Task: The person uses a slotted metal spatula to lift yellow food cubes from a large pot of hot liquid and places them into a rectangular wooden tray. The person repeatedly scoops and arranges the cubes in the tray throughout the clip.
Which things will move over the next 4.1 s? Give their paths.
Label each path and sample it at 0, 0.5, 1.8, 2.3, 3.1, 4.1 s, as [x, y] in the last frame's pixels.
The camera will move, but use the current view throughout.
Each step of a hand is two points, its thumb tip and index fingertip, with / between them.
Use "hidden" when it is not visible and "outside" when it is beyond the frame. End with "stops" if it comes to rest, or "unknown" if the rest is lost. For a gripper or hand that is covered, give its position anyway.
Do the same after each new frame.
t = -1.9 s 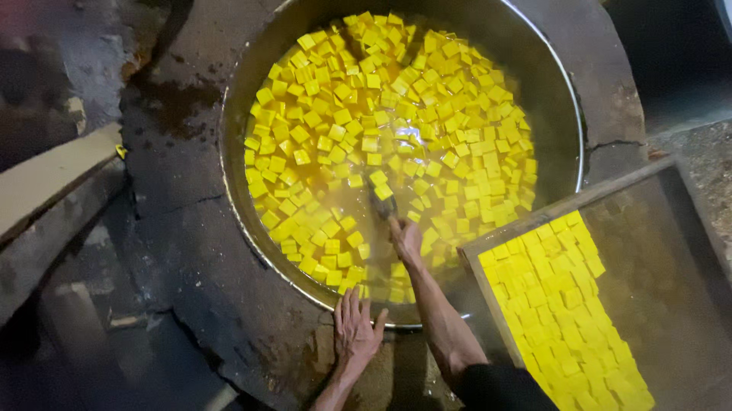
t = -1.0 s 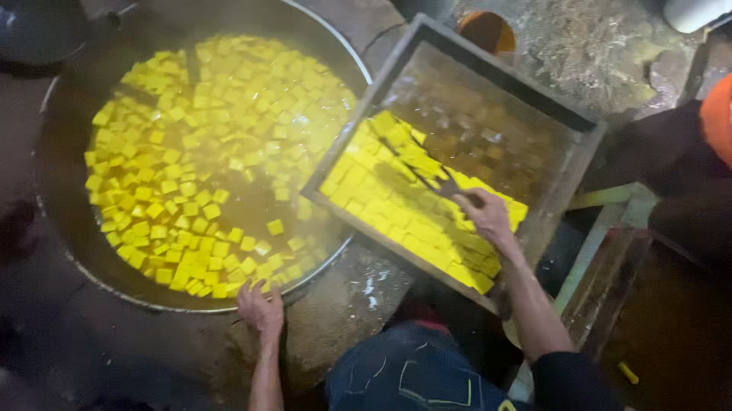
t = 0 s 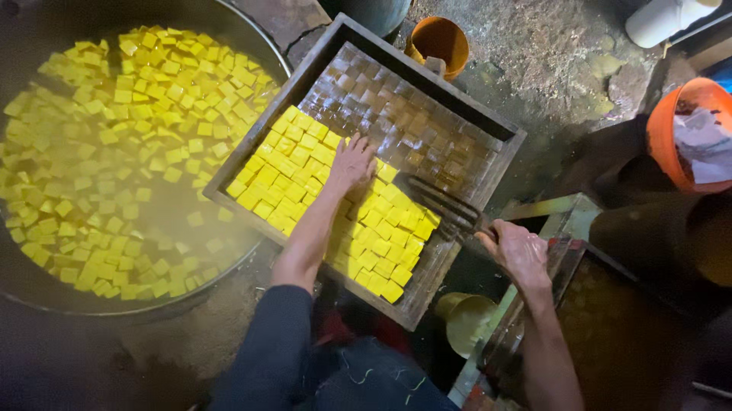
slotted metal spatula: [448, 210] [404, 166] [158, 213] [185, 217] [212, 161] [475, 186]
scoop of yellow cubes: hidden hidden [111, 193] [173, 203] [183, 122] [424, 197]
left hand: [378, 160]/[376, 141] [243, 236]/[227, 224] [190, 273]/[176, 267] [196, 279]/[183, 276] [203, 282]/[189, 281] [390, 203]/[387, 187]
right hand: [476, 235]/[495, 235] [423, 205]/[435, 200] [182, 228]/[194, 228] [185, 226]/[194, 237] [247, 196]/[248, 201] [497, 224]/[511, 220]

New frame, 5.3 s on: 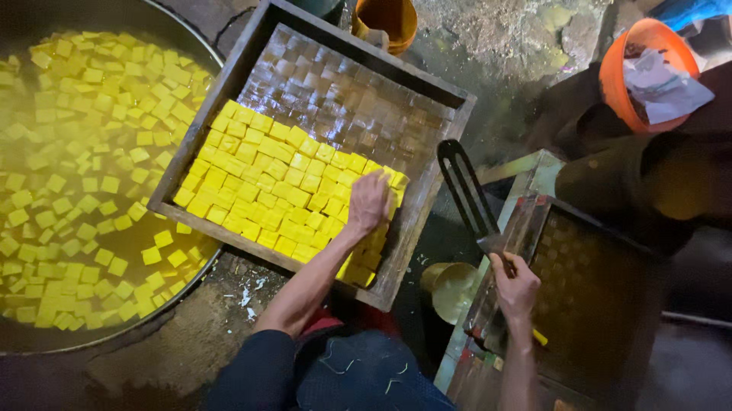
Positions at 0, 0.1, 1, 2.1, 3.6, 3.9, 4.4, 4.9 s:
slotted metal spatula: [474, 209] [466, 209] [297, 180] [104, 215] [117, 260] [76, 256] [168, 171] [306, 114]
scoop of yellow cubes: hidden hidden hidden [54, 193] [86, 254] [38, 247] [119, 141] [267, 92]
left hand: [393, 191]/[389, 171] [389, 182]/[390, 168] [243, 232]/[240, 230] [142, 301]/[127, 299] [140, 300]/[126, 300] [135, 300]/[121, 300] [149, 306]/[136, 306] [160, 233]/[140, 221]
right hand: [494, 256]/[503, 254] [488, 262]/[496, 259] [336, 220]/[338, 219] [129, 227]/[143, 226] [130, 264]/[155, 258] [93, 260]/[117, 259] [215, 194]/[219, 189] [329, 137]/[343, 134]

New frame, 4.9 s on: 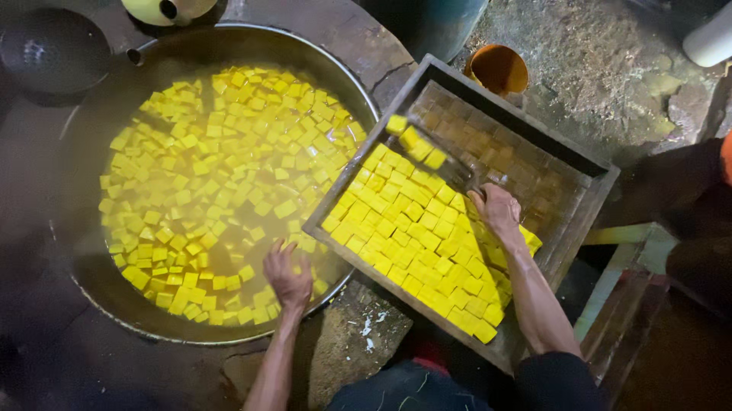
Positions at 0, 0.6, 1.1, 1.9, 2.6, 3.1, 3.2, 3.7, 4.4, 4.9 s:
slotted metal spatula: [448, 167] [475, 180] [364, 170] [272, 222] [279, 252] [217, 228] [218, 222] [460, 206] [484, 196] [351, 208]
scoop of yellow cubes: [416, 143] [420, 165] hidden hidden hidden hidden hidden hidden hidden hidden
scoop of yellow cubes: hidden hidden hidden [248, 198] [260, 241] [188, 207] [183, 195] [435, 175] [454, 189] hidden
left hand: [306, 256]/[294, 243] [416, 151]/[415, 129] [282, 277]/[265, 269] [271, 312]/[253, 307] [272, 312]/[255, 308] [272, 312]/[253, 310] [271, 311]/[254, 309] [324, 288]/[310, 274] [378, 285]/[363, 273] [287, 298]/[268, 291]
right hand: [469, 191]/[481, 190] [497, 216]/[511, 213] [398, 215]/[397, 217] [278, 231]/[291, 232] [295, 262]/[309, 259] [239, 241]/[245, 244] [249, 236]/[252, 237] [485, 235]/[489, 231] [511, 225]/[523, 218] [390, 242]/[392, 243]

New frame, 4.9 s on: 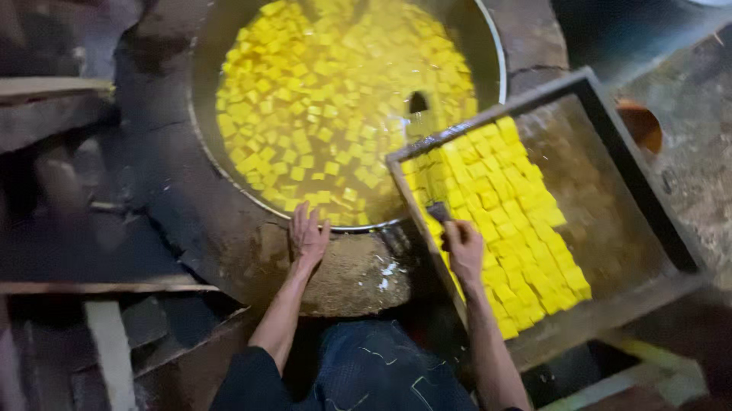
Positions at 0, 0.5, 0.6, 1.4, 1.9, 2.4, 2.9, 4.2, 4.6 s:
slotted metal spatula: [430, 175] [362, 180] [354, 178] [343, 175] [310, 152] [431, 184] [607, 291] [640, 301] [514, 210]
scoop of yellow cubes: hidden hidden hidden [328, 165] [291, 129] [423, 150] [608, 266] [584, 268] hidden
left hand: [331, 218]/[319, 202] [331, 218]/[316, 206] [331, 221]/[316, 210] [336, 226]/[325, 221] [329, 222]/[318, 213] [329, 228]/[315, 221] [357, 225]/[351, 211] [484, 260]/[503, 247] [336, 214]/[330, 199]
right hand: [447, 223]/[446, 227] [371, 199]/[382, 207] [358, 187]/[366, 202] [358, 197]/[370, 208] [314, 160]/[321, 170] [450, 223]/[449, 224] [626, 337]/[640, 340] [642, 361]/[663, 371] [518, 266]/[522, 266]

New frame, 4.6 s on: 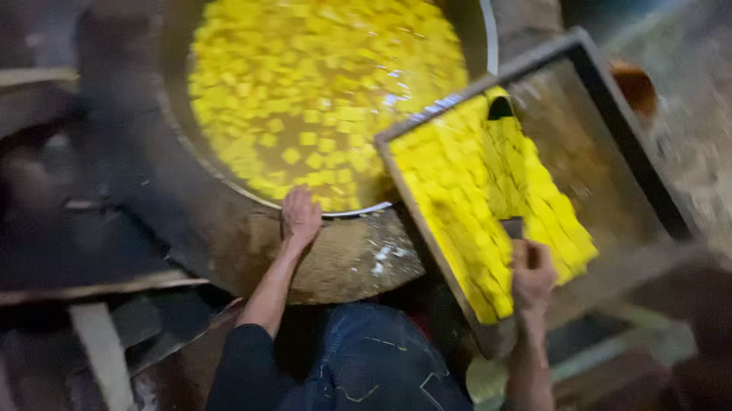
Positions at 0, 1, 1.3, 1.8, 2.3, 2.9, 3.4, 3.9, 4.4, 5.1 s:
slotted metal spatula: [508, 186] [321, 133] [317, 124] [317, 151] [289, 98] [495, 136] [562, 149] [551, 155] [326, 145] [322, 128]
scoop of yellow cubes: hidden [317, 113] [313, 99] [307, 132] [278, 68] [480, 89] [525, 122] [525, 122] hidden hidden
left hand: [323, 200]/[316, 184] [319, 210]/[309, 205] [319, 210]/[309, 204] [321, 215]/[311, 211] [316, 216]/[304, 206] [341, 208]/[334, 191] [434, 211]/[429, 192] [440, 208]/[435, 189] [323, 202]/[308, 189] [326, 208]/[313, 199]
right hand: [513, 244]/[517, 244] [321, 144]/[332, 155] [317, 134]/[329, 141] [328, 168]/[337, 177] [298, 121]/[305, 129] [508, 178]/[510, 178] [567, 188]/[576, 193] [555, 189]/[566, 185] [353, 179]/[358, 188] [332, 144]/[346, 144]

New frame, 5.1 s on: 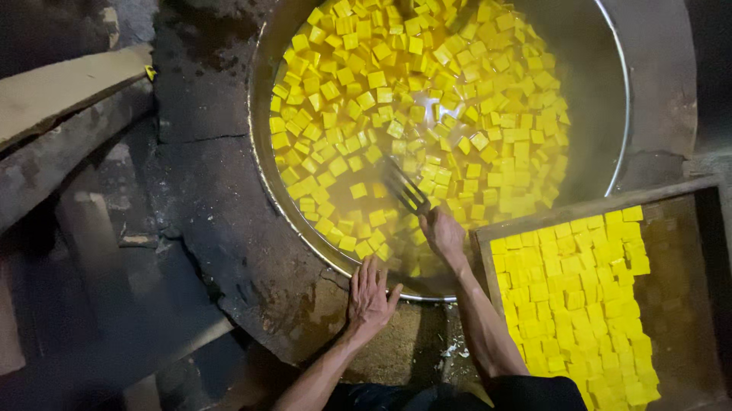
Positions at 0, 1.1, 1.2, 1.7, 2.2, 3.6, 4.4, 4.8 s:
slotted metal spatula: [409, 192] [532, 260] [587, 311] [668, 360] [658, 392] [385, 206] [555, 263] [667, 400]
scoop of yellow cubes: hidden [523, 193] [585, 243] [650, 325] hidden hidden hidden hidden
scoop of yellow cubes: hidden hidden hidden hidden hidden [377, 182] [560, 214] [665, 352]
left hand: [399, 287]/[383, 267] [384, 288]/[372, 273] [380, 286]/[375, 275] [556, 306]/[564, 294] [633, 314]/[641, 295] [378, 292]/[361, 270] [365, 290]/[350, 266] [509, 351]/[514, 326]
right hand: [417, 214]/[431, 215] [539, 322]/[545, 317] [587, 369]/[595, 364] outside outside [390, 218]/[396, 231] [557, 315]/[558, 311] outside

